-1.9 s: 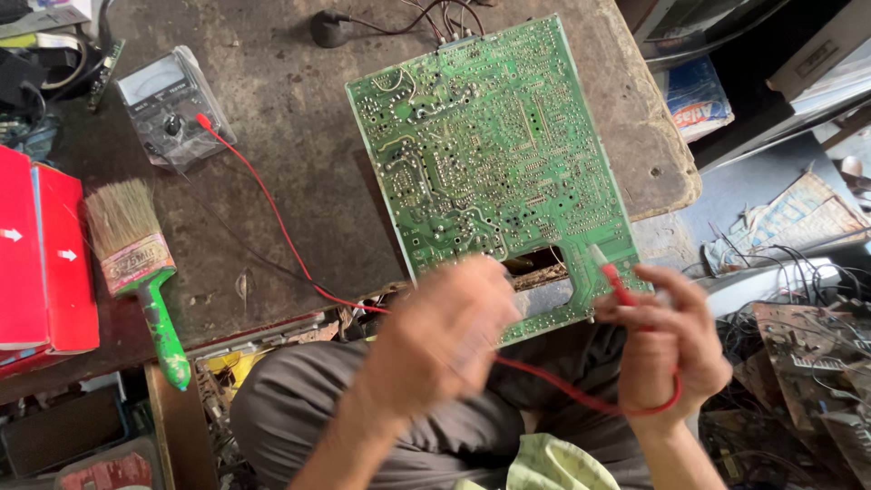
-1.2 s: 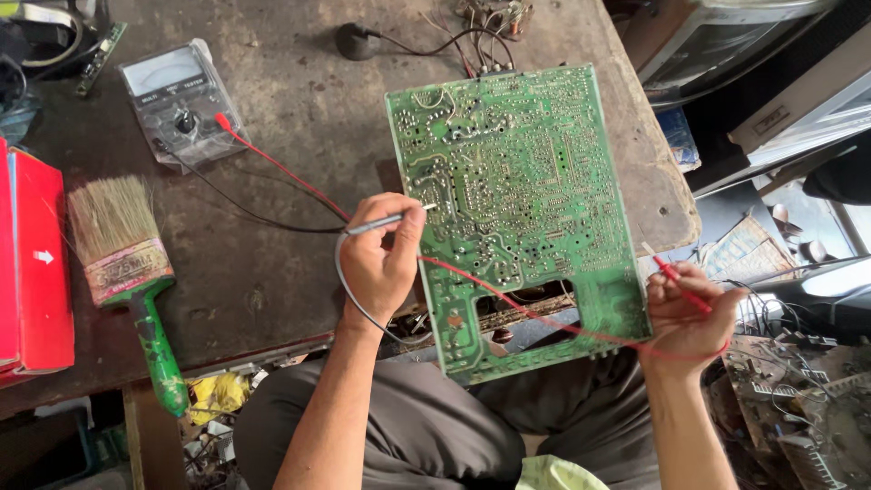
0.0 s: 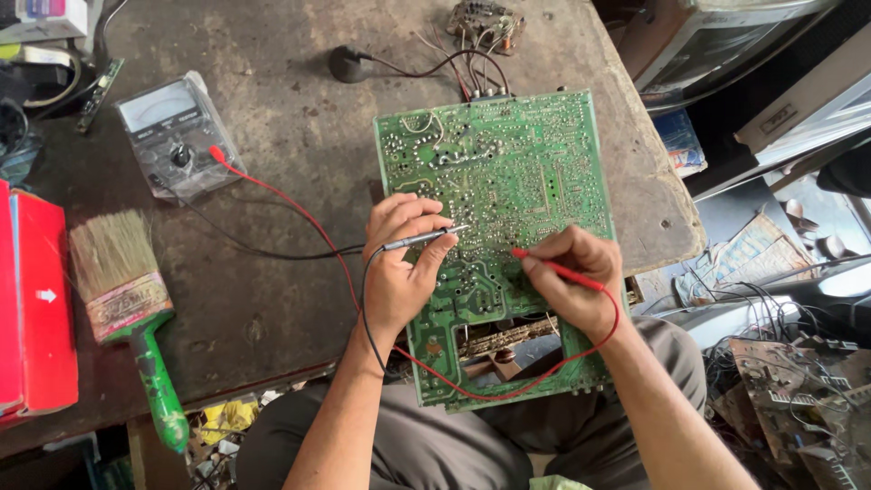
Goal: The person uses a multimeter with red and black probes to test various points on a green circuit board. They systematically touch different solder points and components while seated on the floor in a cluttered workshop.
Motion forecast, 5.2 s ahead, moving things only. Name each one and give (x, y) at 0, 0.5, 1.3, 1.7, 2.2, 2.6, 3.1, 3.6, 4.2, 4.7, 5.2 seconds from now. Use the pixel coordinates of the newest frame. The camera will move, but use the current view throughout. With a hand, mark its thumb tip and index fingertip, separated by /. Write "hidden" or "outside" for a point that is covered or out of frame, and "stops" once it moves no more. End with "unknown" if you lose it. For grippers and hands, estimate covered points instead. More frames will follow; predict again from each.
red multimeter probe: (558, 268) (551, 270) (534, 265) (534, 260) (555, 249) (540, 274) (522, 269) (517, 262) (516, 258) (540, 267) (539, 265)
grey multimeter probe with black lead: (419, 238) (415, 237) (424, 243) (434, 240) (417, 206) (441, 206) (438, 203) (436, 206) (438, 209) (411, 231) (411, 232)
left hand: (460, 238)/(447, 223) (453, 239)/(444, 230) (459, 244)/(449, 229) (462, 244)/(453, 225) (463, 211)/(449, 203) (483, 223)/(465, 215) (479, 222)/(459, 218) (474, 221)/(457, 215) (476, 222)/(458, 215) (451, 232)/(440, 225) (452, 233)/(443, 228)
right hand: (531, 260)/(540, 258) (527, 264)/(530, 256) (512, 256)/(511, 244) (516, 255)/(513, 245) (537, 245)/(539, 239) (516, 266)/(523, 263) (502, 263)/(502, 249) (498, 261)/(497, 246) (501, 257)/(499, 241) (518, 256)/(521, 251) (518, 254)/(521, 250)

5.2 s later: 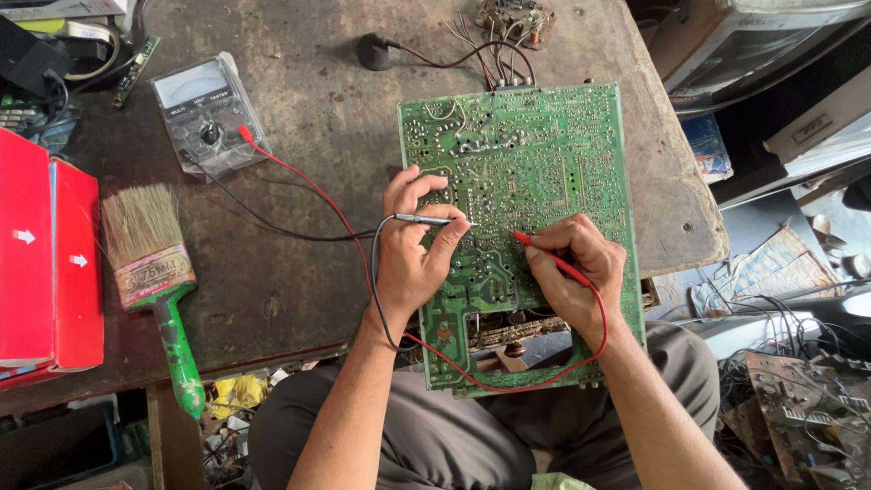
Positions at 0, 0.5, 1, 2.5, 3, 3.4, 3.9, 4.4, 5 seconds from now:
red multimeter probe: (555, 260) (545, 260) (558, 256) (554, 220) (549, 221) (545, 223) (551, 219) (547, 223) (542, 224)
grey multimeter probe with black lead: (429, 220) (429, 222) (449, 231) (451, 194) (448, 196) (448, 197) (462, 194) (455, 196) (454, 198)
left hand: (470, 223)/(461, 219) (472, 225)/(462, 219) (488, 232)/(477, 223) (488, 196)/(473, 184) stops
right hand: (535, 248)/(538, 244) (528, 251)/(530, 246) (540, 246)/(541, 243) (539, 209)/(540, 207) (533, 208)/(532, 202) (531, 214)/(530, 207) (536, 211)/(535, 205) (533, 214)/(531, 207) (529, 217)/(527, 209)

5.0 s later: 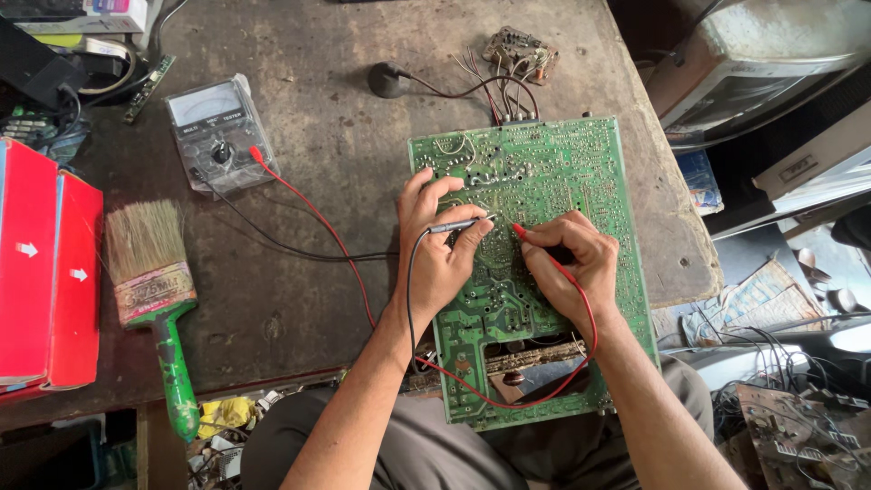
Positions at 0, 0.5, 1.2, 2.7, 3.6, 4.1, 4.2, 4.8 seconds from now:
red multimeter probe: (544, 253) (546, 253) (558, 247) (573, 249) (552, 252) (556, 260) (555, 249) (560, 263)
grey multimeter probe with black lead: (459, 225) (459, 223) (416, 210) (490, 216) (459, 224) stops
left hand: (493, 224)/(481, 217) (493, 223)/(481, 214) (453, 202)/(443, 199) (508, 214)/(507, 200) (481, 220)/(478, 210) stops
right hand: (532, 247)/(530, 238) (534, 245)/(532, 238) (535, 242)/(532, 229) (560, 238)/(562, 232) (534, 245)/(534, 236) (534, 246)/(533, 240) (537, 241)/(536, 233) (539, 247)/(539, 243)

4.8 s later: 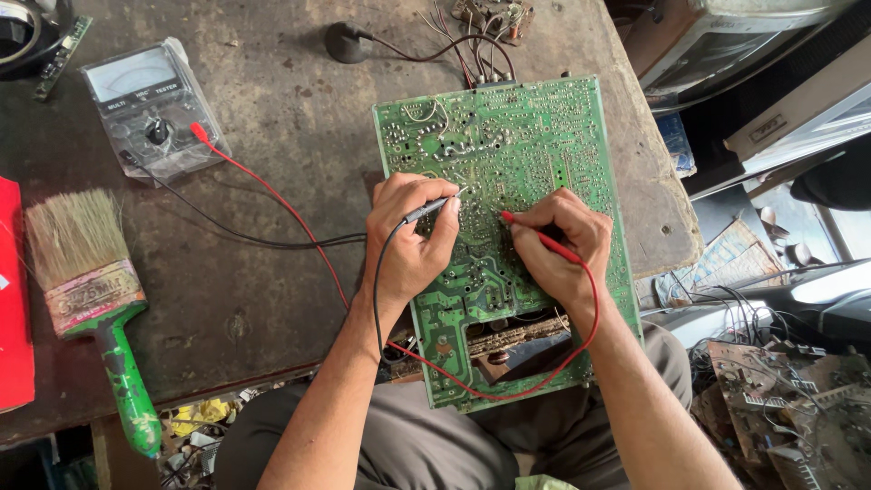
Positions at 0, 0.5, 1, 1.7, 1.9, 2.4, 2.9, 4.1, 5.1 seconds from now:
red multimeter probe: (542, 238) (535, 228) (533, 226) (535, 226) (534, 228) (532, 225) (536, 232) (523, 216) (518, 223)
grey multimeter probe with black lead: (430, 207) (429, 204) (430, 204) (429, 205) (430, 205) (429, 205) (424, 204) (399, 200) (409, 200)
left hand: (454, 201)/(451, 191) (454, 197)/(449, 188) (455, 198)/(450, 187) (455, 199)/(450, 188) (454, 199)/(450, 189) (453, 199)/(449, 188) (449, 197)/(446, 187) (424, 193)/(419, 183) (431, 192)/(425, 182)
right hand: (520, 222)/(520, 218) (515, 216)/(512, 204) (512, 213)/(511, 205) (512, 212)/(511, 205) (512, 213)/(512, 208) (511, 214)/(511, 209) (507, 222)/(508, 216) (505, 215)/(503, 196) (504, 217)/(503, 205)

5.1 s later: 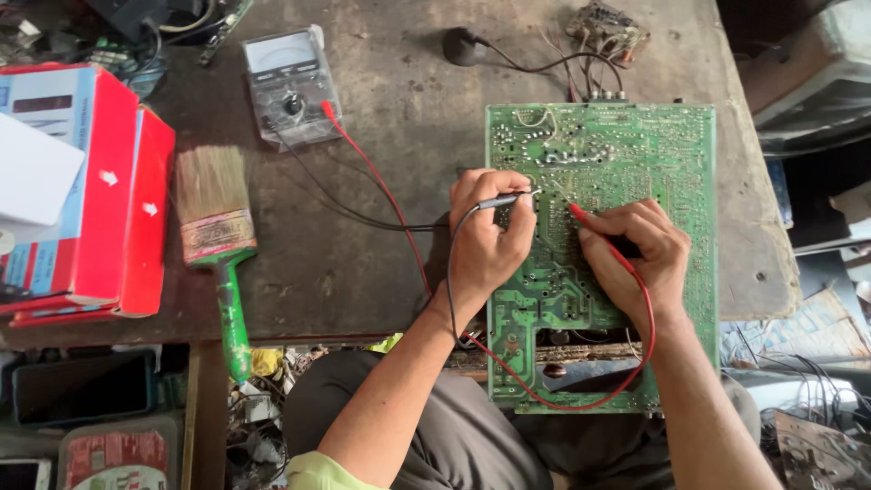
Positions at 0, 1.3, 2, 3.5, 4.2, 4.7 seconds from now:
grey multimeter probe with black lead: (502, 200) (498, 191) (501, 192) (476, 187) (476, 195) (474, 195)
left hand: (525, 195)/(522, 185) (523, 191)/(520, 182) (525, 191)/(521, 182) (505, 179)/(492, 166) (503, 183)/(482, 161) (503, 183)/(481, 160)
right hand: (589, 233)/(590, 221) (591, 225)/(596, 202) (578, 233)/(580, 209) (584, 231)/(590, 212) (580, 226)/(581, 221) (579, 235)/(580, 233)

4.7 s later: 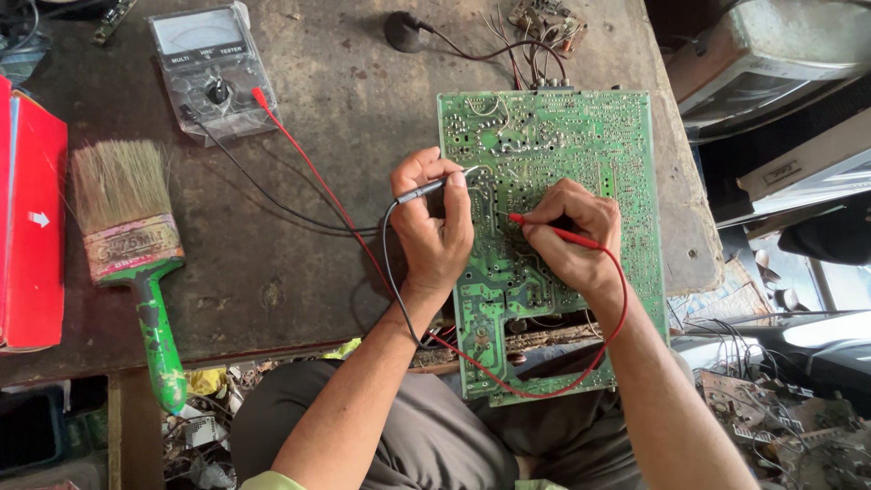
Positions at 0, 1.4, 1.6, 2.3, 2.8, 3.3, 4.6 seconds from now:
red multimeter probe: (555, 231) (561, 241) (563, 234) (553, 295) (552, 281) (553, 230) (555, 227)
right hand: (532, 225)/(534, 222) (537, 239)/(537, 235) (537, 230)/(538, 226) (530, 278)/(542, 280) (531, 261)/(542, 266) (534, 224)/(536, 212) (533, 216)/(532, 211)

